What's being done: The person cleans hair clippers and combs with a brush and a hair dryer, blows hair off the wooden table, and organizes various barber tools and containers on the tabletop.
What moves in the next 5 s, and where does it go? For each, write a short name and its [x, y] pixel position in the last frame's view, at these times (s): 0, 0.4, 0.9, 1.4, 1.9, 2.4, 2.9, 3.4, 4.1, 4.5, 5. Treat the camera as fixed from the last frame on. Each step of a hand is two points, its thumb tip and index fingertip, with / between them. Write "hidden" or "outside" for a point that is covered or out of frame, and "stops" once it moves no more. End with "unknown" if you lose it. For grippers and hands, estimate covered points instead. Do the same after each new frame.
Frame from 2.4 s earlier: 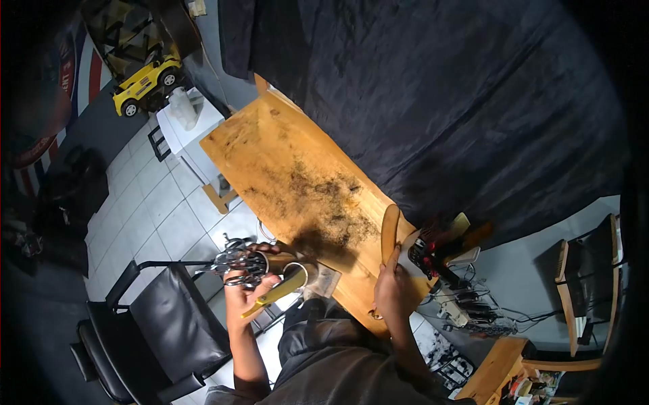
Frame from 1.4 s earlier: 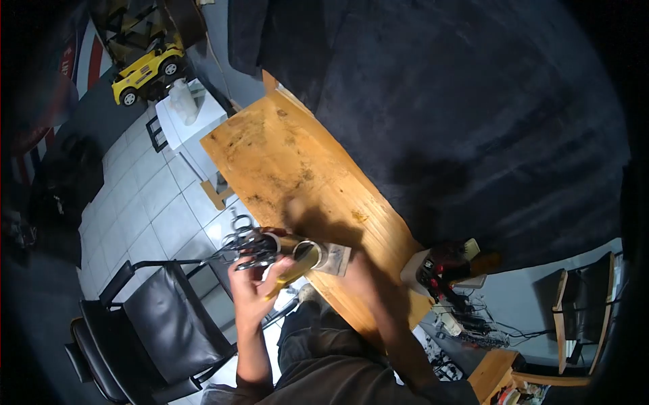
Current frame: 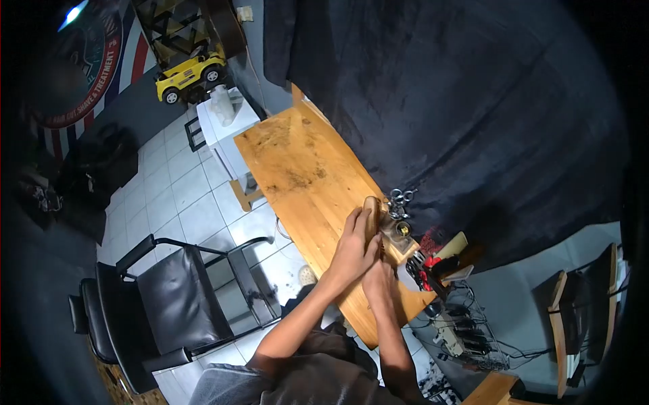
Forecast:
wooden hand brush: [371, 219] [335, 174] [295, 153] [277, 159] [305, 129] [221, 152] [257, 128] [238, 162] [403, 380] outside [450, 390]
left hand: [376, 236]/[367, 206] [285, 188]/[279, 172] [238, 148]/[235, 137] [248, 147]/[247, 140] [237, 140]/[235, 134] [223, 130]/[222, 127] [228, 136]/[226, 131] [223, 143]/[220, 136] [397, 371]/[399, 374] outside [485, 390]/[487, 385]
right hand: [367, 258]/[380, 239] [339, 198]/[346, 184] [293, 182]/[299, 168] [279, 175]/[287, 175] [311, 142]/[316, 130] [237, 158]/[240, 159] [261, 133]/[267, 130] [242, 176]/[244, 178] [377, 398]/[384, 387] outside [452, 389]/[451, 385]

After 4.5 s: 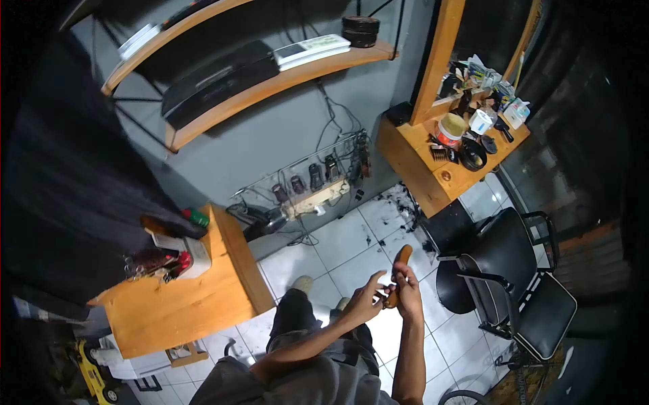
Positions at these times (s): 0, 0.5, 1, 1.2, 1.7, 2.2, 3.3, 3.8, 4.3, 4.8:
wooden hand brush: [400, 273] [363, 218] [361, 177] [361, 175] [350, 177] [356, 170] stops
black hair dryer: [264, 224] [264, 224] [264, 224] [264, 224] [264, 224] [264, 224] [287, 234] [292, 230] [302, 220] [298, 196]
left hand: [384, 295]/[390, 276] [358, 175]/[356, 170] [354, 153]/[351, 150] [349, 148]/[345, 145] [346, 168]/[344, 164] [263, 213]/[258, 217] [273, 229]/[269, 234] [345, 276]/[337, 285] [250, 289]/[231, 300] [190, 254]/[166, 268]
right hand: [399, 275]/[398, 264] [359, 210]/[357, 210] [359, 175]/[365, 178] [357, 169]/[365, 173] [345, 179]/[349, 176] [260, 199]/[252, 187] [289, 217]/[283, 232] [304, 241]/[307, 237] [311, 246]/[312, 235] [294, 228]/[290, 222]

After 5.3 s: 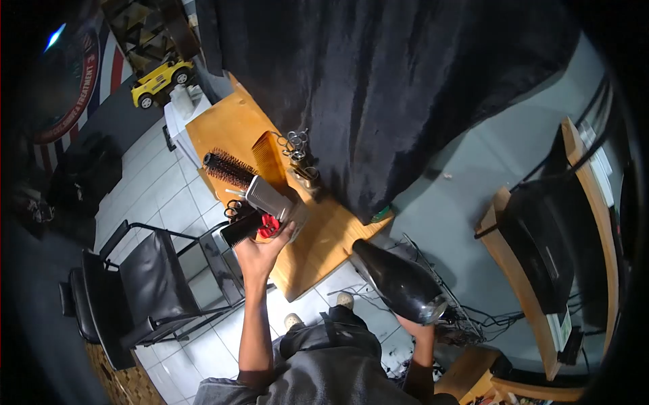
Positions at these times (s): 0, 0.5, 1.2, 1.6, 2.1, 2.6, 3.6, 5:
metal holder with scissors: [303, 167] [303, 167] [303, 167] [303, 167] [303, 166] [278, 156] [288, 157] [288, 157]
white container with combs and brushes: [270, 219] [300, 219] [330, 211] [319, 199] stops
black hair dryer: [402, 285] [388, 296] [387, 310] [355, 326] [334, 306] [324, 293] [306, 215] [241, 110]
left hand: [288, 226]/[270, 214] [318, 231]/[295, 213] [344, 229]/[316, 191] [258, 178]/[243, 162] [317, 180]/[301, 154] [293, 169]/[282, 151] [240, 185]/[234, 173] [211, 132]/[211, 128]
right hand: [396, 312]/[403, 294] [391, 315]/[394, 299] [391, 315]/[396, 301] [346, 333]/[356, 323] [317, 328]/[327, 322] [316, 325]/[326, 320] [251, 230]/[254, 227] [205, 120]/[207, 120]

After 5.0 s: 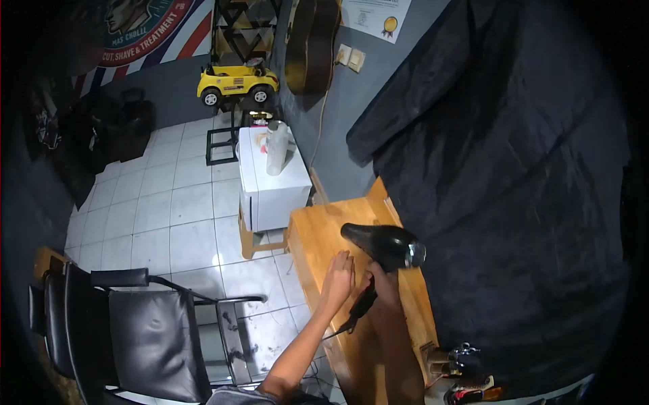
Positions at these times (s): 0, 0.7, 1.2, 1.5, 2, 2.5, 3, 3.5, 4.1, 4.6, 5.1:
black hair dryer: [386, 246] [423, 278] [447, 318] [458, 341] [448, 366] [464, 391] outside outside [448, 341] [346, 354] [288, 363]
left hand: [351, 266]/[351, 257] [346, 242]/[346, 229] [352, 255]/[348, 234] [390, 303]/[395, 292] [392, 315]/[399, 297] [410, 355]/[418, 334] [412, 360]/[418, 335] [395, 366]/[405, 348] [361, 349]/[365, 345] [320, 369]/[319, 358] [270, 381]/[268, 375]
right hand: [368, 264]/[371, 265] [406, 297]/[406, 300] [424, 338]/[421, 345] [436, 360]/[436, 362] [437, 389]/[438, 394] outside outside outside [429, 361]/[431, 357] [329, 379]/[334, 371] [280, 380]/[283, 377]

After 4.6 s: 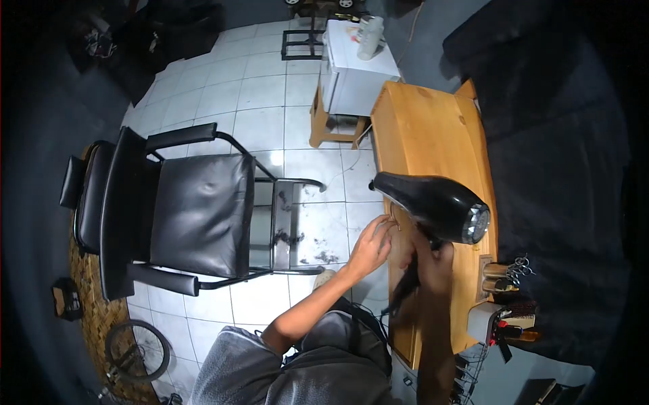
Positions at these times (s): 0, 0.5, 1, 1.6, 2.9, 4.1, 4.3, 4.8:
black hair dryer: [436, 206] [353, 229] [307, 271] [304, 225] [309, 297] outside [407, 389] [406, 234]
left hand: [389, 238]/[393, 223] [323, 252]/[323, 245] [290, 282]/[287, 277] [298, 281]/[296, 276] [290, 292]/[292, 292] [424, 401]/[420, 404] [435, 375]/[431, 378] [425, 193]/[429, 206]
right hand: [413, 233]/[416, 228] [339, 248]/[342, 246] [305, 284]/[309, 278] [296, 238]/[299, 235] [313, 309]/[324, 295] [370, 401]/[384, 400] [373, 388]/[391, 383] [375, 252]/[387, 241]

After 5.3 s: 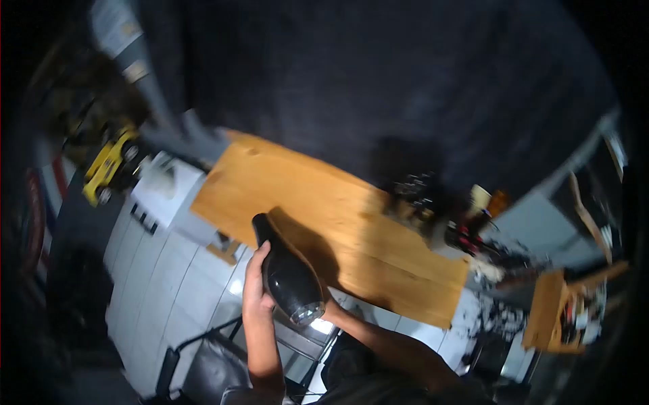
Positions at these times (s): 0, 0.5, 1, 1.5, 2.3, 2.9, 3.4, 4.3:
black hair dryer: [290, 277] [459, 345] [527, 362] [546, 333] [504, 279] [486, 272] [468, 245] [467, 255]
left hand: [265, 242]/[279, 244] [478, 318]/[466, 287] [500, 387]/[523, 361] [532, 359]/[546, 335] [492, 275]/[473, 266] [454, 263]/[461, 264] [430, 238]/[436, 236] [469, 264]/[476, 268]
right hand: [288, 307]/[287, 286] [411, 350]/[424, 336] [460, 361]/[471, 352] [494, 345]/[501, 332] [480, 313]/[483, 297] [497, 277]/[497, 270] [482, 238]/[481, 232] [501, 287]/[503, 280]

